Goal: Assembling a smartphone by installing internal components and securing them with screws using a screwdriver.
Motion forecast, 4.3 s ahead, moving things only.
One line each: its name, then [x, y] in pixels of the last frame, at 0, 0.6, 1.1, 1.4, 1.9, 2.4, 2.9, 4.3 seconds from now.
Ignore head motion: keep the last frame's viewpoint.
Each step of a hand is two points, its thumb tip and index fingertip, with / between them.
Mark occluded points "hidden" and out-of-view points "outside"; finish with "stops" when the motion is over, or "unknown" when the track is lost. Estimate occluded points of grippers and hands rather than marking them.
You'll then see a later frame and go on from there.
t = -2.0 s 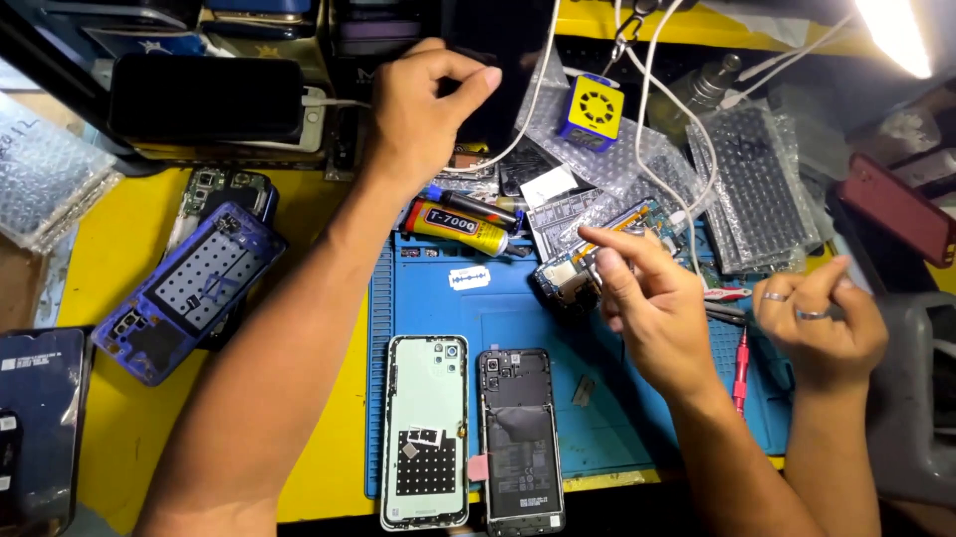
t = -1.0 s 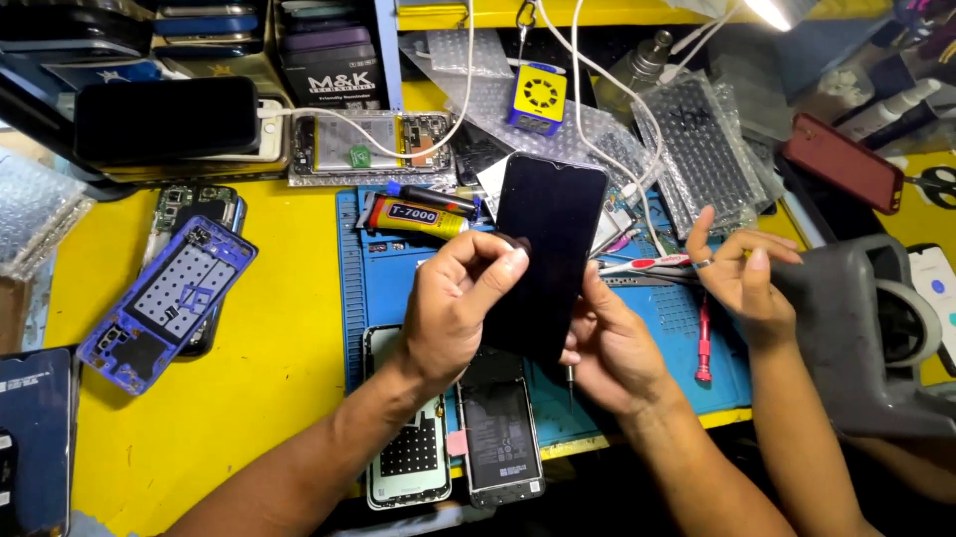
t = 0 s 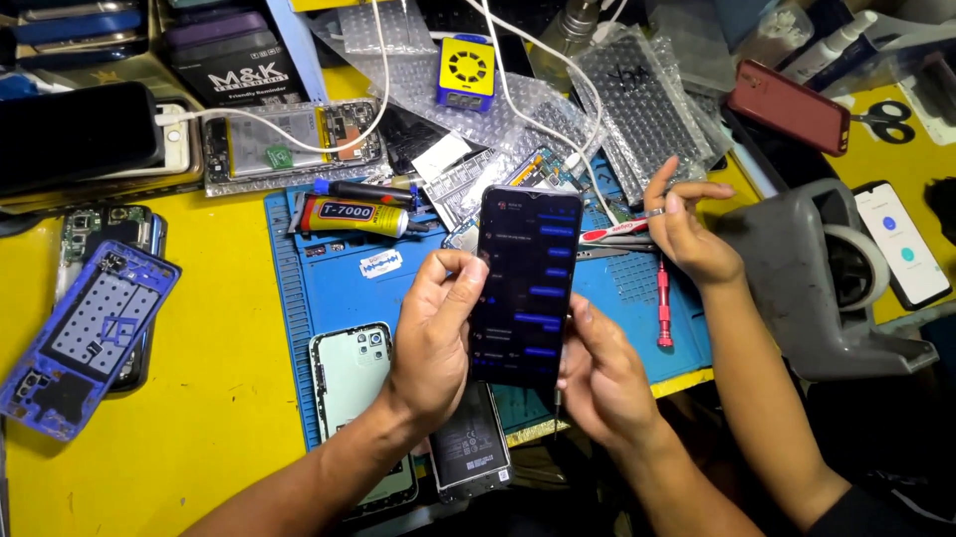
black smartphone with working screen: [523, 286] [620, 281] [681, 250] [696, 306] hidden hidden hidden hidden
silver precision screwdriver: [557, 400] [640, 435] [678, 410] [689, 419] [630, 360] [451, 306] [447, 316] [430, 316]
left hand: [475, 264]/[479, 273] [495, 286]/[506, 283] [353, 353]/[359, 347] [366, 365]/[357, 367] [389, 338]/[386, 337] [402, 325]/[390, 324] [398, 323]/[383, 321] [324, 402]/[315, 412]
right hand: [578, 303]/[528, 291] [661, 361]/[638, 343] [719, 340]/[711, 339] [742, 351]/[726, 348] [655, 344]/[661, 312] [472, 310]/[471, 259] [477, 334]/[444, 266] [459, 310]/[432, 286]

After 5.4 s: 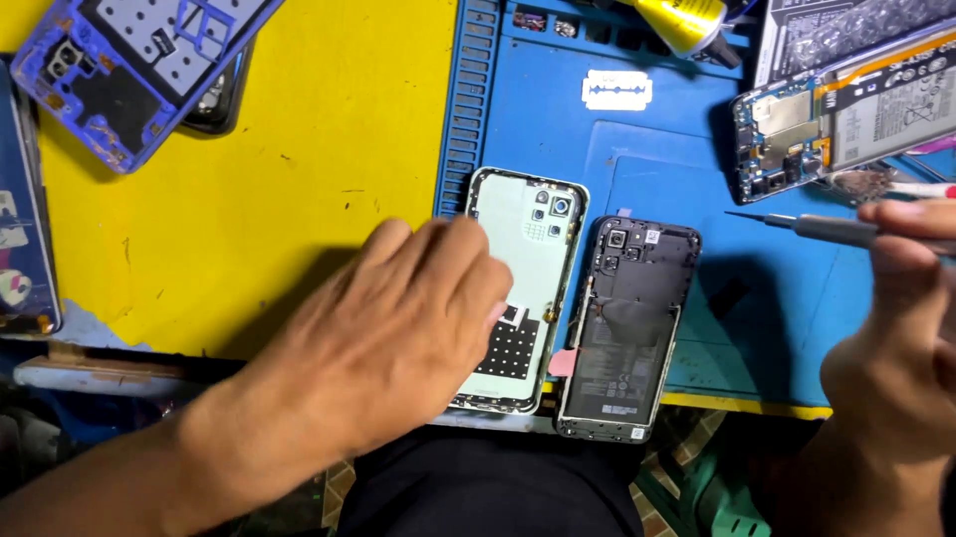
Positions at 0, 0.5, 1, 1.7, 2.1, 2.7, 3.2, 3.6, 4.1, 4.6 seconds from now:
silver precision screwdriver: [851, 233] [775, 324] [707, 327] [691, 334] [685, 306] [691, 317] [696, 309] [692, 309] [678, 306] [676, 301]
left hand: [466, 281]/[466, 314] [616, 266]/[607, 257] [593, 279]/[593, 267] [579, 272]/[593, 271] [511, 287]/[487, 339] [519, 277]/[504, 327] [516, 276]/[505, 320] [515, 297]/[512, 337] [538, 280]/[536, 320] [519, 229]/[512, 242]
right hand: [915, 232]/[868, 233] [748, 335]/[944, 340] [794, 359]/[684, 309] [680, 387]/[673, 334] [685, 347]/[738, 323] [703, 344]/[745, 330] [662, 328]/[721, 312] [688, 322]/[716, 311] [671, 321]/[707, 313] [670, 315]/[691, 307]

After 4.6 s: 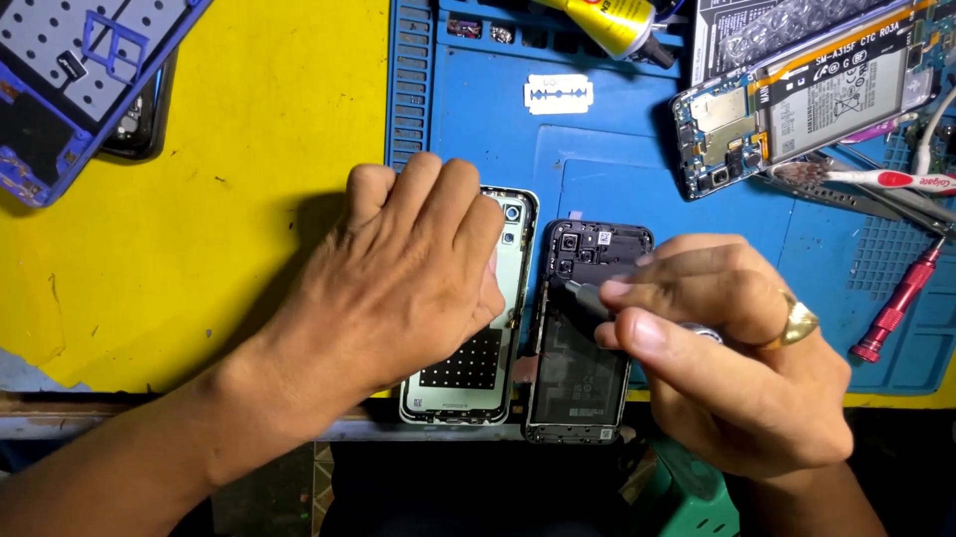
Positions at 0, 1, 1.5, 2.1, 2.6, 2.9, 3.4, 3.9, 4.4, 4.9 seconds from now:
silver precision screwdriver: [615, 309] [646, 349] [623, 359] [634, 351] [622, 344] [627, 327] [659, 298] [736, 236] [735, 248] [702, 260]
left hand: [466, 241]/[458, 255] [542, 304]/[537, 302] [510, 301]/[495, 295] [495, 314]/[467, 352] [483, 264]/[471, 276] [548, 255]/[511, 236] [544, 258]/[527, 257] [581, 219]/[573, 211] [591, 225]/[589, 228] [587, 221]/[594, 224]
right hand: [613, 322]/[627, 316] [680, 367]/[724, 367] [633, 400]/[636, 373] [620, 380]/[661, 357] [627, 355]/[646, 355] [670, 357]/[666, 312] [669, 324]/[707, 288] [733, 275]/[881, 196] [763, 285]/[756, 239] [642, 312]/[710, 269]

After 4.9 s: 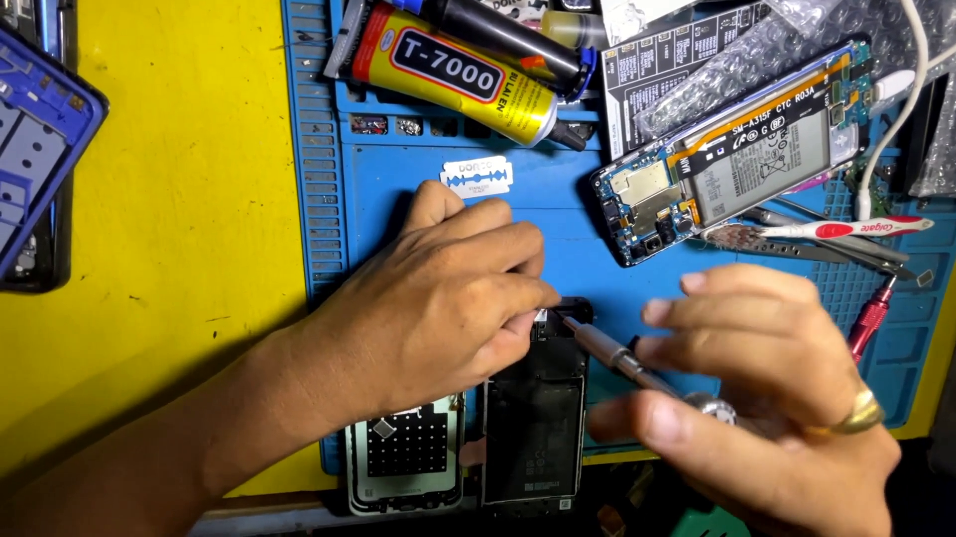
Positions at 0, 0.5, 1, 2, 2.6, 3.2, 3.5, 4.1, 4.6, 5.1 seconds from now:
silver precision screwdriver: [639, 370] [662, 347] [645, 340] [534, 469] [389, 460] [385, 441] [400, 443] [515, 220] [770, 302] [794, 374]
white SIM card tray: [399, 413] [399, 413] [399, 413] [410, 397] [404, 310] [397, 212] stops
left hand: [533, 307]/[540, 313] [536, 323]/[523, 314] [544, 309]/[532, 312] [428, 427]/[407, 409] [363, 305]/[373, 283] [332, 195]/[330, 169] [286, 191]/[280, 173] [321, 268]/[314, 281] outside/[571, 524] outside
right hand: [588, 415]/[640, 397] [643, 359]/[694, 348] [661, 336]/[684, 342] [528, 478]/[501, 452] [392, 458]/[377, 442] [403, 449]/[362, 428] [408, 445]/[343, 412] [528, 288]/[492, 214] [770, 311]/[785, 283] [736, 451]/[740, 438]

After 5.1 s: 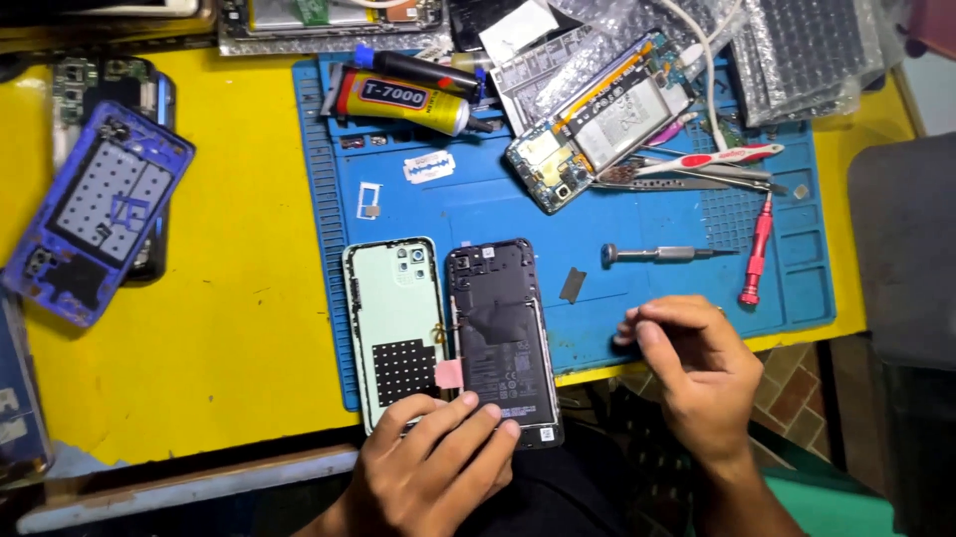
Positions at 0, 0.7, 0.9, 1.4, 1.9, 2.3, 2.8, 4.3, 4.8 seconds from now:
open black phone body with battery: [503, 345] [503, 345] [496, 342] [508, 337] [493, 345] [508, 316] [498, 308] [478, 315] [488, 314]
mint green phone back cover: [399, 340] [399, 340] [399, 340] [399, 340] [411, 327] [418, 333] [405, 334] [382, 347] [400, 338]
left hand: [517, 454]/[516, 434] [515, 460]/[514, 423] [496, 455]/[503, 428] [492, 442]/[470, 406] [352, 244]/[350, 252] [372, 242]/[390, 208] [347, 260]/[358, 228] [371, 304]/[352, 275] [451, 388]/[444, 365]
right hand: [643, 327]/[642, 315] [667, 243]/[679, 232] [572, 353]/[531, 338] [553, 318]/[468, 322] [521, 344]/[487, 329] [546, 316]/[501, 299] [520, 316]/[480, 291] [508, 412]/[509, 349] [701, 170]/[689, 152]

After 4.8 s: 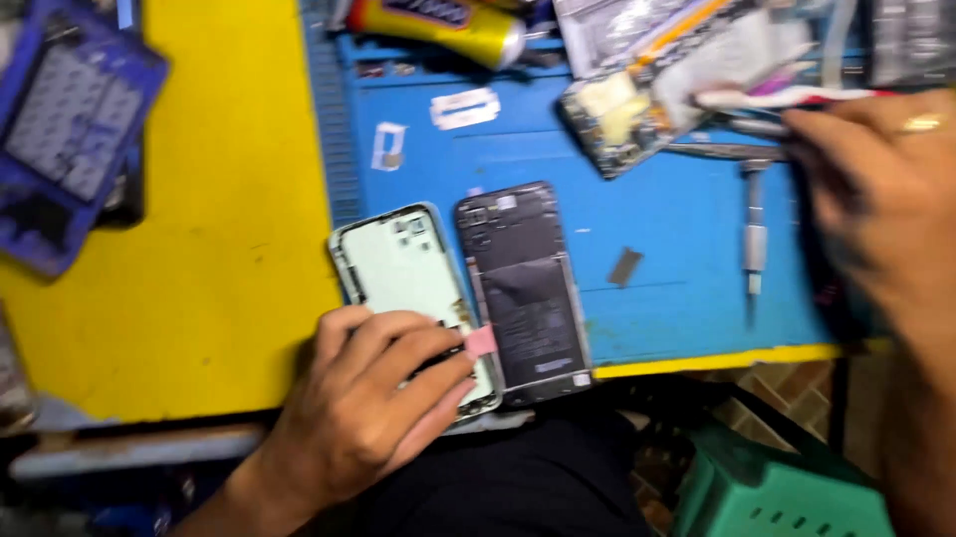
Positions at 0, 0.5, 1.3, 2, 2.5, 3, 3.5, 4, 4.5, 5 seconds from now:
metal tweezers: [762, 125] [786, 172] [519, 347] [506, 350] [506, 349] [510, 371] [513, 383] [525, 340] [553, 346] [527, 349]
left hand: [474, 384]/[468, 358] [464, 345]/[476, 328] [479, 351]/[482, 339] [466, 343]/[477, 336] [466, 338]/[481, 332] [468, 339]/[480, 333] [462, 338]/[478, 344] [450, 354]/[449, 350] [489, 318]/[467, 357] [435, 398]/[375, 412]
right hand: [798, 137]/[788, 113] [800, 215]/[795, 158] [575, 385]/[539, 348] [559, 401]/[525, 351] [551, 398]/[521, 349] [554, 419]/[526, 372] [562, 428]/[528, 376] [562, 383]/[535, 334] [584, 390]/[567, 339] [559, 392]/[543, 340]

